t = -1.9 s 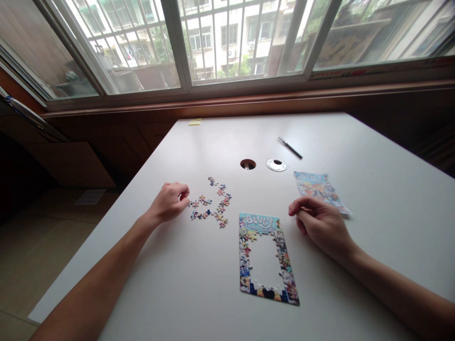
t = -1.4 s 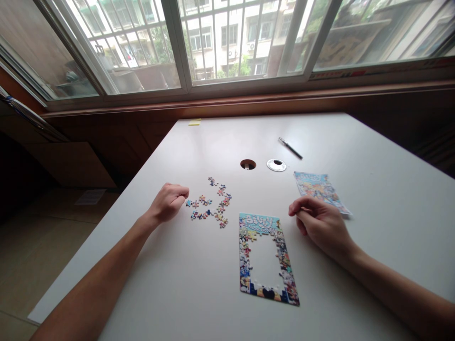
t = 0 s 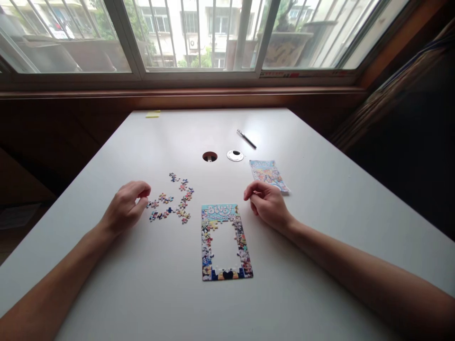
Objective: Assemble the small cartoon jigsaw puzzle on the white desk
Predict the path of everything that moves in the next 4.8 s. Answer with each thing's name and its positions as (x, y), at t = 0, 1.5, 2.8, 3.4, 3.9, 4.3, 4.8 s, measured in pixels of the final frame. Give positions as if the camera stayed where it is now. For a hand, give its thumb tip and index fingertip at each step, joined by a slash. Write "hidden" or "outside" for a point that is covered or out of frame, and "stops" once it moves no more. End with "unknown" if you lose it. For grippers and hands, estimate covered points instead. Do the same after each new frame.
tan multicolored jigsaw piece: (183, 204) (183, 204) (183, 204) (183, 204) (179, 208) (173, 209) (169, 208)
left hand: (146, 197)/(148, 198) (157, 194)/(164, 192) (172, 209)/(180, 194) (168, 204)/(179, 194) (174, 212)/(184, 209) (171, 210)/(178, 212) (168, 207)/(176, 206)

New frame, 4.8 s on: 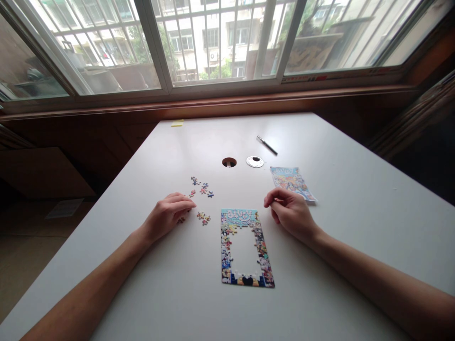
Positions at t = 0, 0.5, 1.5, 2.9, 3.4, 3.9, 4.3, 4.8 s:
tan multicolored jigsaw piece: (191, 208) (193, 206) (189, 205) (199, 285) (201, 234) (197, 213) (194, 220) (193, 221)
left hand: (191, 208)/(197, 208) (192, 208)/(199, 206) (189, 205)/(194, 205) (202, 274)/(206, 255) (199, 233)/(203, 237) (194, 215)/(200, 217) (194, 219)/(197, 221) (201, 210)/(210, 199)

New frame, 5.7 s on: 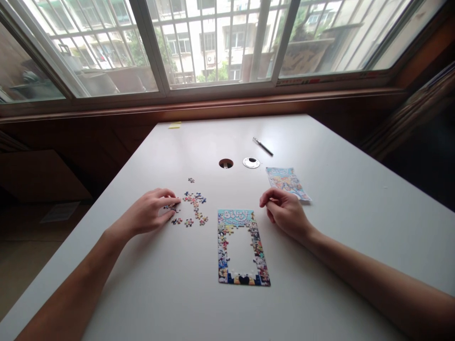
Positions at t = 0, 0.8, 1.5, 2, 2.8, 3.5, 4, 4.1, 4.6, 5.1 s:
red-orange jigsaw piece: (187, 198) (187, 198) (184, 202) (189, 201) (249, 230) (243, 223) (242, 224) (241, 222) stops
left hand: (175, 211)/(184, 202) (175, 202)/(181, 198) (186, 201)/(186, 204) (187, 201)/(188, 202) (242, 234)/(243, 231) (242, 236)/(236, 229) (229, 223)/(234, 224) (234, 228)/(236, 229) (233, 225)/(234, 229) (235, 228)/(240, 223)
right hand: (268, 204)/(264, 204) (267, 204)/(264, 204) (267, 204)/(263, 204) (267, 204)/(263, 204) (246, 239)/(244, 236) (249, 229)/(247, 229) (248, 226)/(247, 227) stops

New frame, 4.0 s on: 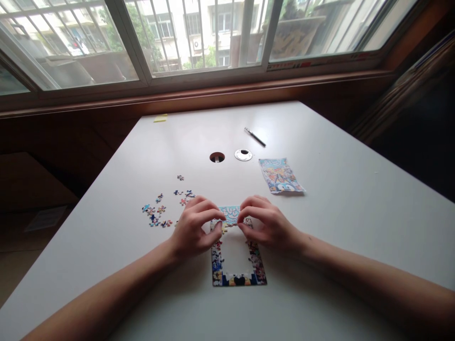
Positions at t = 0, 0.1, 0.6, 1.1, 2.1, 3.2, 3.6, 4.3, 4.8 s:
left hand: (221, 222)/(227, 223) (227, 227)/(229, 227) (226, 224)/(227, 228) (228, 227)/(233, 221) (232, 234)/(235, 228) (228, 224)/(232, 226) (221, 222)/(228, 220) (221, 227)/(231, 226) (222, 228)/(230, 231)

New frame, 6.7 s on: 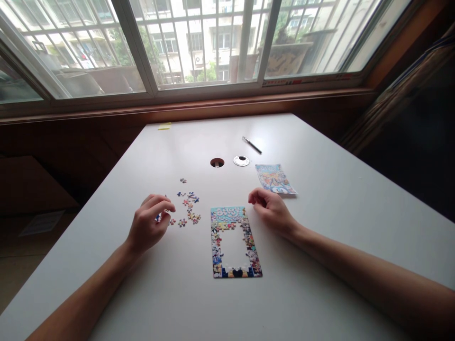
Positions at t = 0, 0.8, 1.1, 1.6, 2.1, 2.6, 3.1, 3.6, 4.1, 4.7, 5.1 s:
left hand: (166, 210)/(174, 214) (167, 211)/(175, 215) (168, 211)/(175, 214) (167, 211)/(175, 215) (163, 207)/(171, 210) (154, 201)/(160, 200) (158, 204)/(163, 204) (159, 204)/(164, 204) (159, 204)/(163, 204) (156, 204)/(155, 204) (141, 196)/(143, 198)

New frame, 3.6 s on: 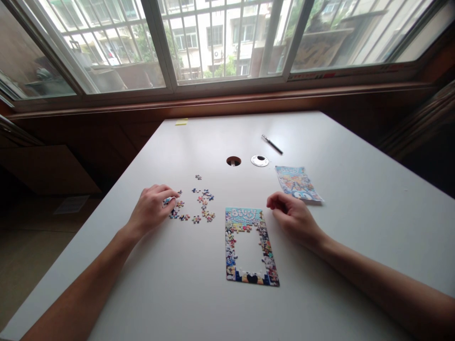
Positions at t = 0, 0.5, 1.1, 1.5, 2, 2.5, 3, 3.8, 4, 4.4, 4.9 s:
left hand: (173, 199)/(178, 199) (174, 199)/(178, 199) (171, 199)/(170, 199) (157, 190)/(159, 191) (166, 195)/(169, 195) (168, 196)/(171, 195) (166, 205)/(172, 199) (167, 203)/(168, 203) (165, 200)/(168, 199) (156, 193)/(163, 192) (161, 196)/(167, 196)

